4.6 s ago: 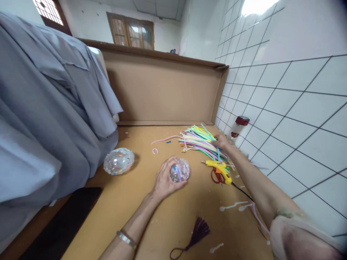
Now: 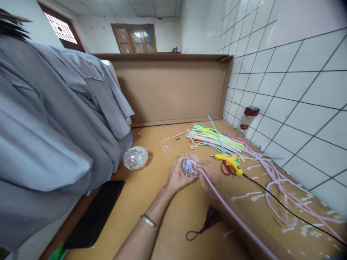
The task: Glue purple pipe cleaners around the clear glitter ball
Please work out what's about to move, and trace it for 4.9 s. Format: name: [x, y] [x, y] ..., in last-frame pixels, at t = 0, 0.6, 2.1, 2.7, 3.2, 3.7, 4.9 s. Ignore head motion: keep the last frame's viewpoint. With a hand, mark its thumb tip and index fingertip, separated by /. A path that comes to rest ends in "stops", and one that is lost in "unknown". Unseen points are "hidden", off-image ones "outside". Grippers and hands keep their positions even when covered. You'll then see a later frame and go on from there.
yellow hot glue gun: [229, 160] [229, 160] [229, 160] [229, 160] [228, 158] [213, 151] [210, 154]
pale lilac pipe cleaner: [228, 208] [206, 221] [206, 226] [206, 228] [206, 225] [204, 218] [204, 216]
right hand: [200, 169]/[193, 168] [220, 163]/[222, 159] [255, 184]/[232, 176] [235, 165]/[226, 162] [227, 160]/[233, 162] [213, 156]/[218, 154] [215, 159]/[215, 161]

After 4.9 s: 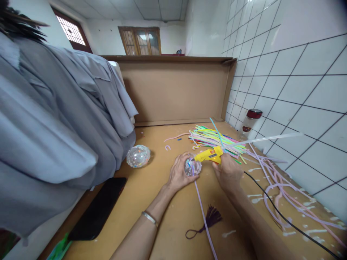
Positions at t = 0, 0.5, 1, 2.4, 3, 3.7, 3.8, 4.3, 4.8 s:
yellow hot glue gun: [211, 155] [211, 155] [211, 154] [212, 155] [213, 154] [227, 160] [228, 159] [229, 163] [229, 163]
pale lilac pipe cleaner: [204, 216] [203, 216] [203, 216] [204, 217] [204, 217] [205, 222] [206, 223] [206, 225] [207, 229]
right hand: [216, 160]/[217, 161] [217, 159]/[217, 161] [218, 160]/[217, 159] [218, 159]/[218, 162] [219, 160]/[219, 161] [227, 162]/[234, 161] [227, 161]/[234, 161] [237, 154]/[230, 157] [267, 212]/[247, 205]

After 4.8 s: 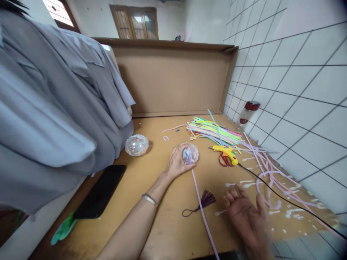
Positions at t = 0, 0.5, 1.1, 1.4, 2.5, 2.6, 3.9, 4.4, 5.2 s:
pale lilac pipe cleaner: [202, 209] [203, 211] [204, 217] [203, 212] [225, 160] [220, 122] hidden hidden hidden
right hand: [257, 193]/[239, 188] [252, 197]/[235, 196] [202, 182]/[199, 185] [195, 183]/[195, 185] [217, 164]/[213, 160] [224, 159]/[219, 155] [219, 131]/[217, 129] [218, 138]/[214, 138] [221, 135]/[214, 130]

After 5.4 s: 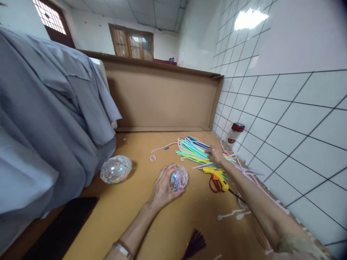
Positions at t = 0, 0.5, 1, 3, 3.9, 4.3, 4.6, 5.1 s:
bundle of multicolored pipe cleaners: [200, 152] [201, 152] [211, 145] [209, 151] [203, 149] [215, 145] [212, 145] [215, 147]
right hand: [210, 157]/[203, 153] [211, 163]/[206, 151] [217, 153]/[212, 147] [218, 148]/[221, 145] [210, 166]/[212, 152] [219, 156]/[225, 149] [212, 161]/[221, 149] [220, 159]/[222, 150]

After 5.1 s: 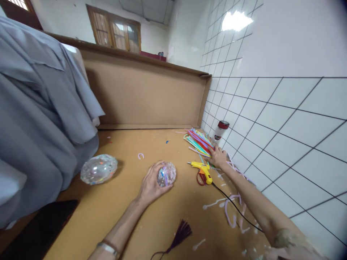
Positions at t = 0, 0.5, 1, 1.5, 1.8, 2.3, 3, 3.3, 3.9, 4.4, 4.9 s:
clear glitter ball: [166, 175] [166, 174] [167, 175] [167, 176] [167, 177] [167, 178] [169, 181] stops
purple pipe cleaner: hidden hidden hidden [225, 132] [231, 123] [224, 218] [198, 224] [196, 222] stops
left hand: [169, 183]/[165, 166] [170, 183]/[165, 166] [170, 184]/[165, 166] [169, 184]/[165, 167] [169, 185]/[165, 167] [171, 190]/[165, 169] [174, 192]/[167, 173] [174, 191]/[166, 173] [174, 192]/[168, 174] stops
right hand: [207, 155]/[209, 146] [206, 147]/[209, 145] [215, 137]/[214, 138] [223, 132]/[220, 133] [222, 126]/[223, 130] [184, 176]/[187, 179] [175, 191]/[174, 195] [177, 192]/[175, 197] [175, 191]/[173, 195] [177, 187]/[171, 185] [176, 185]/[171, 187]

